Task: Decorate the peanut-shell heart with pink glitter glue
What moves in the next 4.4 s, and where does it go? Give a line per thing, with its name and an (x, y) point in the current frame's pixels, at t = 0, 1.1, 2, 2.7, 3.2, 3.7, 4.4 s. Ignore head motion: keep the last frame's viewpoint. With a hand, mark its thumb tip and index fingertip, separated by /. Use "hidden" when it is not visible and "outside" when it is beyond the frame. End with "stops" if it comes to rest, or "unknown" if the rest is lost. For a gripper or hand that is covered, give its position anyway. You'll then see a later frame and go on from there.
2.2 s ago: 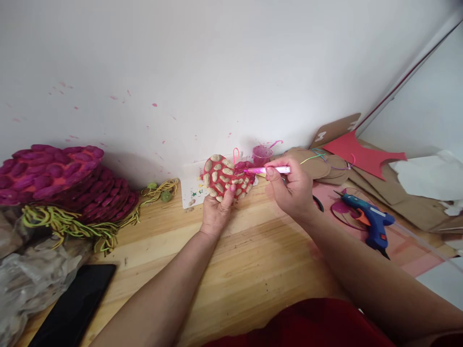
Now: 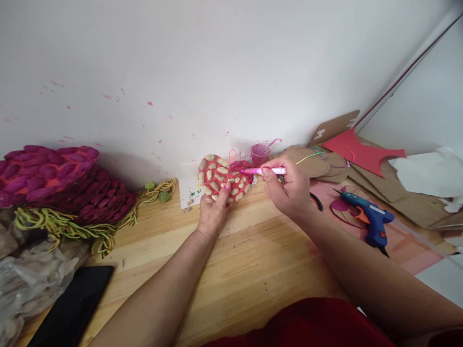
pink and white brush pen: (262, 172) (256, 176) (260, 172) (256, 177) (255, 177) (252, 181) (250, 183)
left hand: (233, 182)/(232, 183) (232, 184)/(233, 182) (231, 183)/(233, 181) (230, 184)/(230, 193) (231, 182)/(228, 196) (236, 186)/(236, 191) (237, 187)/(238, 187)
right hand: (265, 170)/(264, 170) (259, 175)/(258, 174) (261, 172)/(261, 172) (257, 177)/(256, 176) (257, 178)/(255, 176) (252, 182)/(251, 181) (250, 184)/(249, 184)

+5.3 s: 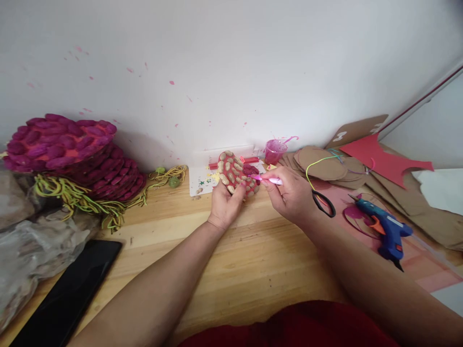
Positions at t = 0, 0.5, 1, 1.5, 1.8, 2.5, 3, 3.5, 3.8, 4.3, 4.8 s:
pink and white brush pen: (265, 179) (269, 173) (265, 177) (265, 176) (265, 176) (271, 172) (269, 173) (268, 174) (268, 173) stops
left hand: (247, 181)/(243, 177) (249, 183)/(245, 178) (248, 183)/(245, 178) (250, 182)/(246, 177) (245, 179)/(243, 177) (245, 175)/(237, 186) (246, 176)/(238, 186) (246, 177)/(236, 187) (247, 177)/(234, 188) stops
right hand: (265, 181)/(261, 180) (270, 177)/(267, 175) (266, 179)/(264, 177) (266, 178)/(264, 177) (268, 177)/(266, 176) (272, 174)/(271, 174) (271, 174)/(270, 173) (271, 175)/(269, 174) (272, 174)/(270, 174) (276, 171)/(275, 170) (275, 172)/(274, 172)

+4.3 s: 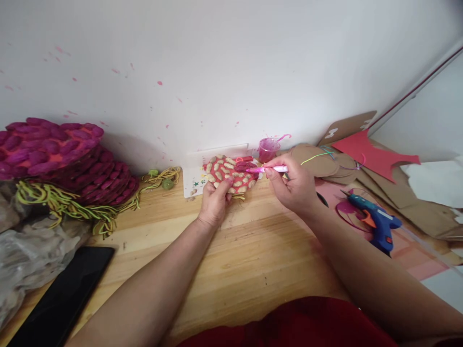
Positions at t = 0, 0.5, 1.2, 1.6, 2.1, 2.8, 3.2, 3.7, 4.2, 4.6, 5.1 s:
red heart covered in peanut shells: (231, 175) (231, 175) (234, 172) (236, 172) (237, 174) (238, 172) (232, 169) (231, 168) (233, 169) (245, 173) (246, 175)
pink and white brush pen: (265, 170) (263, 169) (268, 167) (272, 166) (273, 165) (275, 160) (284, 137) (273, 141) (293, 132) (281, 152) (280, 157)
left hand: (238, 176)/(225, 189) (237, 176)/(224, 189) (243, 180)/(244, 177) (245, 180)/(248, 171) (250, 181)/(249, 170) (248, 180)/(249, 170) (240, 176)/(242, 172) (239, 175)/(242, 169) (242, 175)/(246, 170) (252, 184)/(257, 172) (251, 187)/(255, 174)
right hand: (268, 169)/(267, 169) (267, 170)/(266, 170) (271, 167)/(269, 167) (274, 166)/(271, 166) (277, 163)/(274, 162) (281, 153)/(281, 158) (285, 131)/(286, 134) (266, 141)/(273, 143) (294, 122)/(293, 128) (284, 147)/(284, 150) (280, 157)/(280, 155)

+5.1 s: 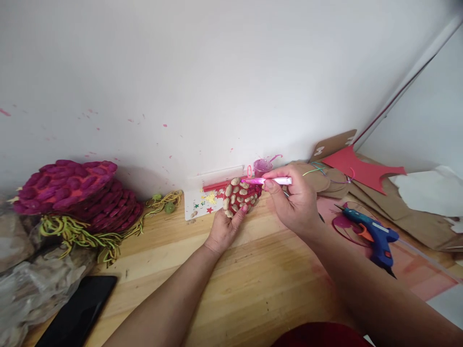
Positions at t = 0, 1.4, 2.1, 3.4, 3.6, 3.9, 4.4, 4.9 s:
left hand: (247, 207)/(251, 194) (246, 206)/(249, 200) (245, 208)/(249, 208) (245, 205)/(250, 193) stops

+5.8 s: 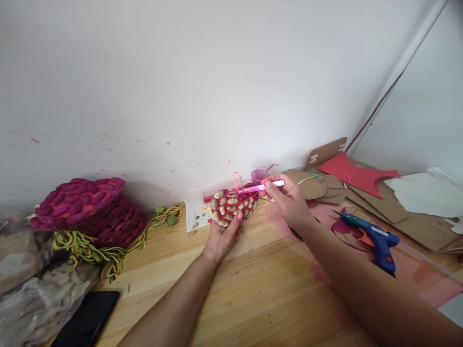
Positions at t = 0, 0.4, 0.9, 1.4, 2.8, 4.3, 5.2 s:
left hand: (242, 213)/(242, 206) (238, 210)/(242, 209) (244, 214)/(244, 213) (245, 215)/(244, 218) (239, 210)/(237, 203) stops
right hand: (265, 181)/(264, 184) (262, 183)/(262, 186) (261, 184)/(260, 187) (261, 185)/(259, 189) (259, 186)/(259, 187) (260, 189)/(259, 189) (260, 192)/(259, 193)

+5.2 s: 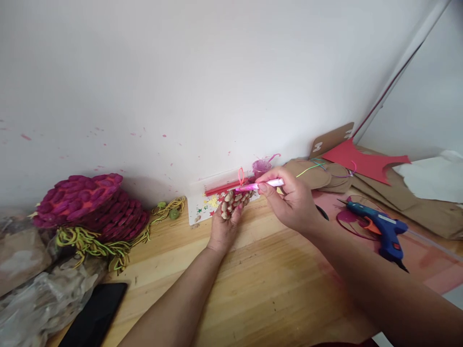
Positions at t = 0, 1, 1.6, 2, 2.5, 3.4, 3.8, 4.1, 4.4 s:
left hand: (243, 203)/(239, 192) (244, 202)/(241, 195) (242, 202)/(238, 195) (242, 202)/(236, 193) (241, 201)/(233, 191) (240, 202)/(235, 193) (238, 202)/(238, 198) stops

